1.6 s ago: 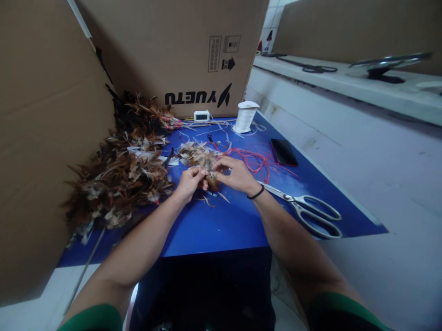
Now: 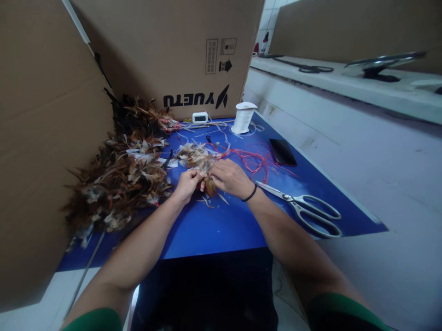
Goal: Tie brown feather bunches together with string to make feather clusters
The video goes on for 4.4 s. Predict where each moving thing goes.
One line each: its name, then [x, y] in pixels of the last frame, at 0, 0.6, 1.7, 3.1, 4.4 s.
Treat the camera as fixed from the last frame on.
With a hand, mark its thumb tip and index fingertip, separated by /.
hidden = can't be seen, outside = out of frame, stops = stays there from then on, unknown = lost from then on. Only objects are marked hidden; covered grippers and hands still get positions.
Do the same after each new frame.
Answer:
left hand: [208, 172]/[207, 177] [207, 171]/[206, 176] [202, 168]/[203, 173] [206, 177]/[207, 185] [211, 178]/[210, 186]
right hand: [214, 176]/[210, 177] [218, 173]/[213, 172] [224, 175]/[227, 173] [217, 171]/[217, 171] [214, 174]/[214, 175]

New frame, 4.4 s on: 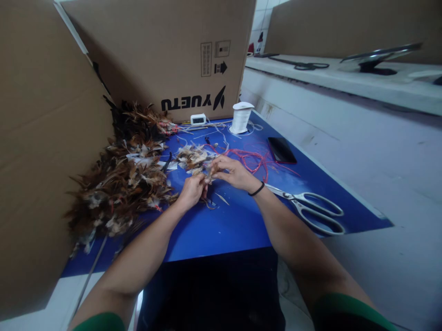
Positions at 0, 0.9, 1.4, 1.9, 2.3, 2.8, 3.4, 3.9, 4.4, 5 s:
light brown feather bunch: [209, 171] [208, 171] [208, 171] [208, 171] [208, 169] [210, 167] [212, 167] [212, 167] [213, 165] [204, 163]
left hand: [210, 180]/[209, 187] [209, 181]/[208, 188] [209, 181]/[209, 188] [209, 181]/[209, 188] [207, 176]/[206, 185] [211, 176]/[207, 185] [209, 176]/[207, 185] [207, 178]/[207, 188] [207, 181]/[209, 183] [201, 171]/[202, 179]
right hand: [212, 175]/[213, 177] [211, 175]/[212, 176] [211, 175]/[212, 175] [211, 176]/[212, 177] [216, 168]/[214, 159] [209, 179]/[208, 175] [206, 175]/[211, 177] [205, 173]/[210, 177] [204, 171]/[213, 174] [207, 173]/[208, 171]

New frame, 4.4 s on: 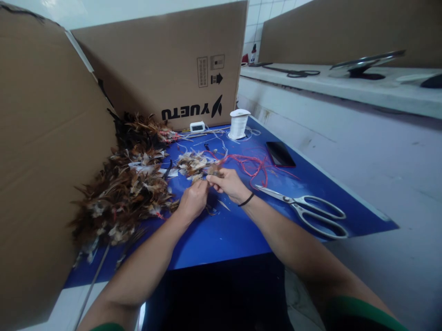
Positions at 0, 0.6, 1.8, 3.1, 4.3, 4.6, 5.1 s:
light brown feather bunch: [212, 171] [203, 169] [185, 166] [193, 171] [200, 175] stops
left hand: [207, 187]/[210, 189] [201, 178]/[202, 185] [187, 175]/[189, 179] [196, 179]/[195, 184] [200, 182]/[202, 188] stops
right hand: [204, 177]/[213, 181] [207, 179]/[208, 177] [206, 185]/[200, 185] [210, 182]/[204, 179] [208, 177]/[209, 170] stops

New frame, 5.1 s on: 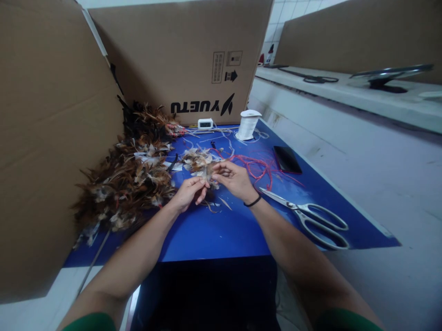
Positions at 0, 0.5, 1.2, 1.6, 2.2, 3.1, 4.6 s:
light brown feather bunch: [206, 172] [208, 172] [209, 173] [211, 173] [215, 175] [219, 178] [215, 182]
left hand: [207, 180]/[209, 186] [205, 179]/[207, 185] [204, 181]/[204, 192] [205, 180]/[207, 187] [207, 183]/[206, 192] [206, 188]/[207, 194] [206, 190]/[206, 195]
right hand: [212, 177]/[213, 170] [212, 179]/[215, 172] [209, 184]/[213, 177] [210, 184]/[216, 176] [212, 187]/[213, 177] [214, 189]/[216, 178] [215, 187]/[217, 177]

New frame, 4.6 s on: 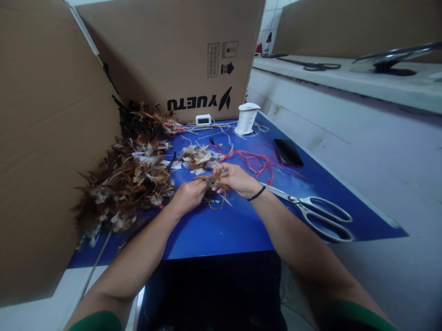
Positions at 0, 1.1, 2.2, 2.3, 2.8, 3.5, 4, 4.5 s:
light brown feather bunch: [213, 179] [199, 162] [193, 161] [193, 161] [191, 160] [189, 159] [198, 164] [203, 165]
dark brown feather tuft: hidden [207, 184] [207, 176] [207, 175] [210, 172] [207, 174] [211, 180] [211, 180]
left hand: [205, 187]/[205, 192] [198, 174]/[202, 180] [195, 171]/[198, 174] [196, 171]/[198, 175] [194, 170]/[197, 174] [191, 169]/[195, 172] [200, 175]/[202, 177] [202, 178]/[205, 181]
right hand: [214, 184]/[215, 174] [224, 155]/[216, 161] [216, 179]/[217, 179] [215, 180]/[216, 177] [213, 179]/[211, 176] [219, 174]/[216, 174] [212, 178]/[209, 176] [210, 178]/[207, 177]

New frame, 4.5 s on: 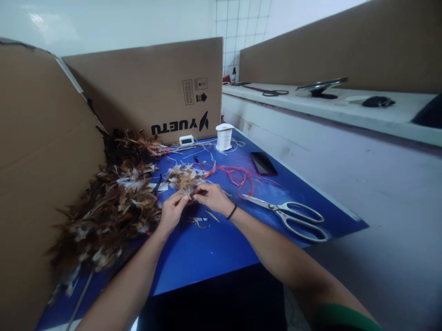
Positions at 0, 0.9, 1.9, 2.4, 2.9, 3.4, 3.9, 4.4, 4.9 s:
black smartphone: [263, 164] [263, 164] [261, 161] [270, 153] [275, 149] [255, 160] [251, 163] stops
right hand: [196, 197]/[193, 197] [203, 183]/[201, 187] [254, 165]/[263, 161] [270, 153]/[273, 154] [301, 144]/[272, 138] [275, 153]/[248, 149] [266, 155]/[243, 151] stops

